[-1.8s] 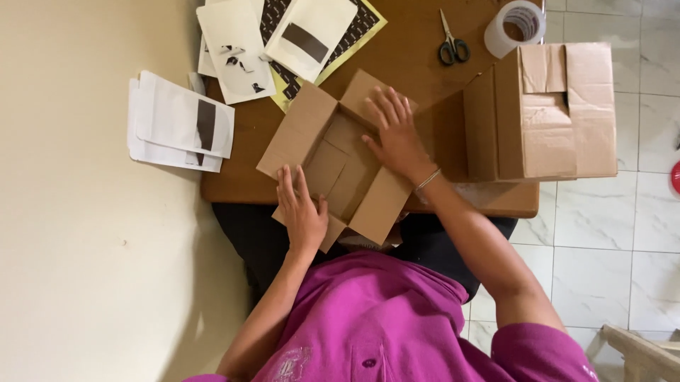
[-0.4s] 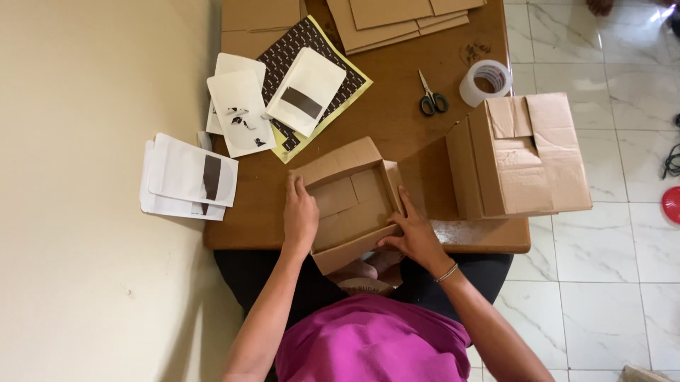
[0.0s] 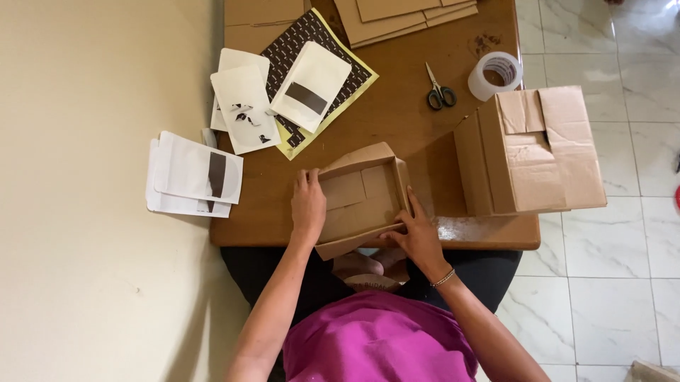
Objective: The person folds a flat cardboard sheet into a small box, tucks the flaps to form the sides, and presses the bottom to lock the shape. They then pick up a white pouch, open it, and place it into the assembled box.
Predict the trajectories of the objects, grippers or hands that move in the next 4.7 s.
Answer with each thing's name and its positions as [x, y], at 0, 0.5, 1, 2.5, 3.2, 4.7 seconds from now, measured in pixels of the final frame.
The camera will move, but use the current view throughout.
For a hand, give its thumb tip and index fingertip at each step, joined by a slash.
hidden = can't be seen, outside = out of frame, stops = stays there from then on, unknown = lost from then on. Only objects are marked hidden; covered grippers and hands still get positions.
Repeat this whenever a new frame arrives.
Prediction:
left hand: [311, 189]/[315, 172] [316, 169]/[324, 150] [343, 227]/[350, 185] [341, 223]/[349, 186] [343, 224]/[346, 188] [342, 221]/[340, 184]
right hand: [383, 236]/[399, 223] [358, 221]/[365, 189] [397, 208]/[375, 182] [381, 208]/[371, 199] [381, 205]/[385, 203] [382, 211]/[369, 178]

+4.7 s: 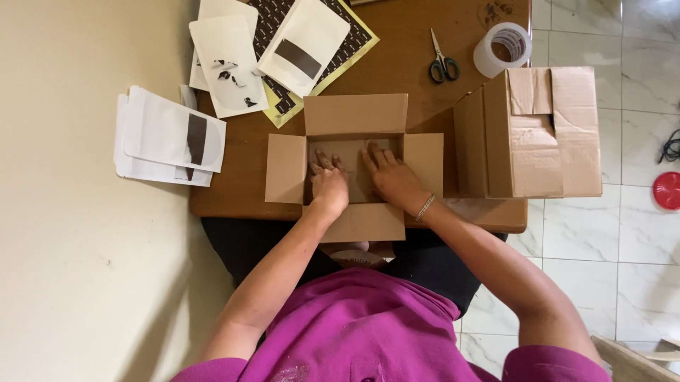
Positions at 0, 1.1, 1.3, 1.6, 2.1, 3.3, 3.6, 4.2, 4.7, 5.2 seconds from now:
left hand: [332, 197]/[332, 158] [326, 188]/[334, 159] [332, 183]/[335, 161] [330, 183]/[336, 161] [338, 185]/[342, 157] [331, 212]/[307, 180] [328, 225]/[313, 184] [328, 223]/[313, 200] [349, 225]/[341, 195] [364, 236]/[368, 204]
right hand: [375, 189]/[364, 153] [390, 179]/[372, 160] [390, 180]/[370, 153] [388, 177]/[371, 154] [382, 172]/[371, 156] [403, 203]/[416, 179] [417, 191]/[421, 177] [428, 196]/[427, 184] stops

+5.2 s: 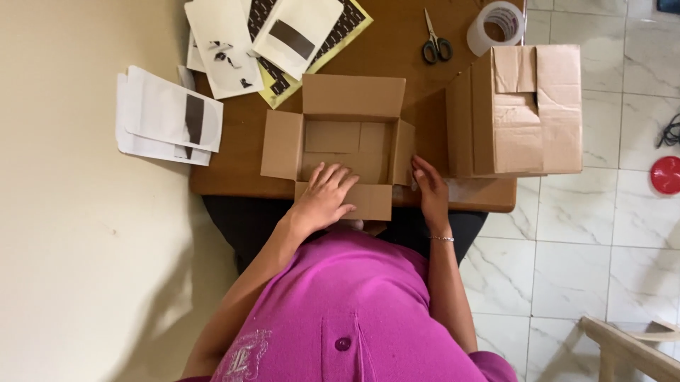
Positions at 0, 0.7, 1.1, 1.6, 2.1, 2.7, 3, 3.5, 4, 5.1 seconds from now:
left hand: [353, 211]/[356, 180] [346, 213]/[349, 186] [339, 198]/[343, 184] [317, 198]/[330, 181] [302, 180]/[312, 179] [355, 197]/[354, 182] [357, 184]/[355, 181] [328, 122]/[335, 95] [321, 114]/[314, 83] [313, 113]/[290, 84]
right hand: [418, 170]/[416, 158] [400, 164]/[409, 148] [389, 147]/[403, 128] [394, 121]/[393, 119] [392, 121]/[393, 121] [384, 104]/[395, 89] [384, 107]/[396, 95] [375, 122]/[363, 105] [361, 117]/[360, 103] [365, 117]/[360, 101]

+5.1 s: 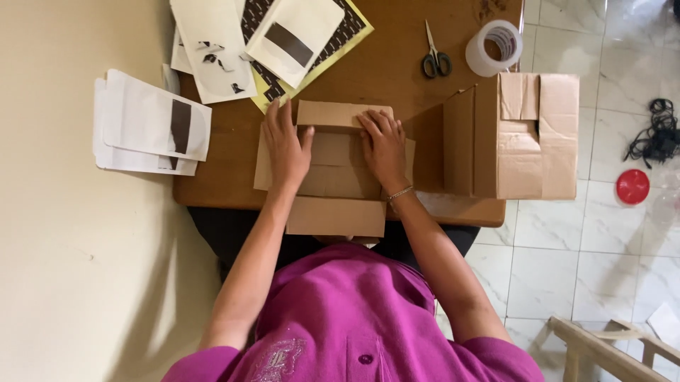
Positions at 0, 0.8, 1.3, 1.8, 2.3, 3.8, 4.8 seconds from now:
small open cardboard box: [339, 166] [342, 164] [341, 163] [340, 163] [344, 162] [330, 159] [346, 152]
left hand: [312, 128]/[289, 98] [300, 149]/[282, 118] [299, 144]/[280, 119] [302, 155]/[281, 130] [301, 156]/[282, 131] [341, 204]/[341, 196] [290, 187]/[310, 169]
right hand: [364, 133]/[359, 117] [413, 171]/[431, 157] [366, 180]/[368, 163] [373, 183]/[388, 151] [417, 170]/[433, 169] [367, 195]/[365, 192] [376, 197]/[359, 183]

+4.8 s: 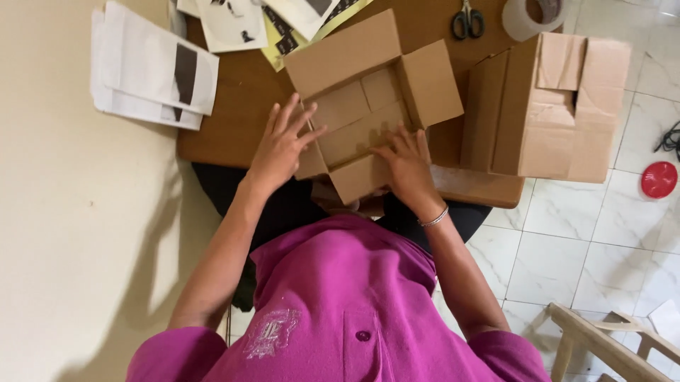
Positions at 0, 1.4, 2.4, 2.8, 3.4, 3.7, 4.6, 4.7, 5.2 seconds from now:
small open cardboard box: [361, 115] [368, 114] [371, 114] [396, 102] [410, 65] stops
white window pouch bundle: [308, 11] [308, 11] [308, 11] [308, 11] [308, 11] [308, 11] [308, 11] [308, 11] outside
small black sticker: [246, 37] [246, 37] [246, 37] [246, 37] [246, 37] [246, 34] [241, 30] [241, 28] [295, 8]
left hand: [299, 148]/[321, 131] [338, 152]/[357, 110] [349, 133]/[353, 101] [376, 107]/[380, 83] [252, 55]/[242, 47] [256, 43]/[247, 43] [242, 38]/[243, 41] [242, 36]/[243, 40] [290, 2]/[297, 12]
right hand: [389, 166]/[372, 149] [374, 114]/[365, 84] [375, 145]/[364, 104] [366, 167]/[373, 150] [385, 147]/[384, 125] [370, 167]/[360, 156] [378, 164]/[368, 157] stops

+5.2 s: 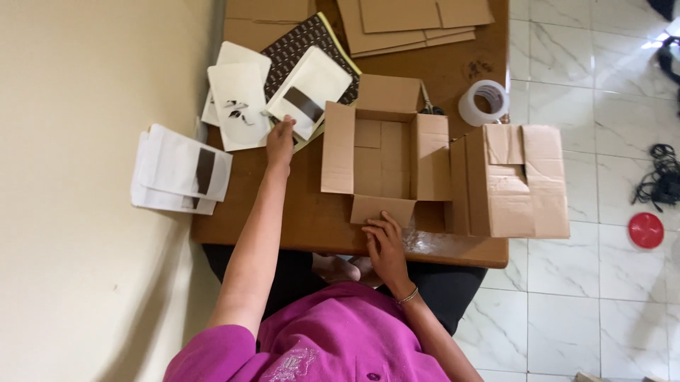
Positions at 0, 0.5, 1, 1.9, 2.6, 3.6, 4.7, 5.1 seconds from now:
white window pouch bundle: [309, 92] [310, 93] [301, 90] [354, 205] [350, 218] [335, 218] [332, 242] [341, 248]
small black sticker: [292, 120] [292, 113] [288, 141] [277, 229] [328, 204] [313, 201] [346, 184] [372, 193]
left hand: [288, 115]/[294, 120] [295, 114]/[295, 118] [281, 104]/[278, 101] [281, 235]/[290, 205] [329, 206]/[349, 211] [309, 203]/[328, 206] [344, 190]/[342, 170] [368, 200]/[356, 164]
right hand: [371, 235]/[362, 229] [372, 233]/[364, 226] [373, 233]/[365, 226] [371, 191]/[371, 198] [365, 203]/[362, 218] [347, 210]/[349, 227] [348, 233]/[358, 249] [356, 225]/[361, 245]

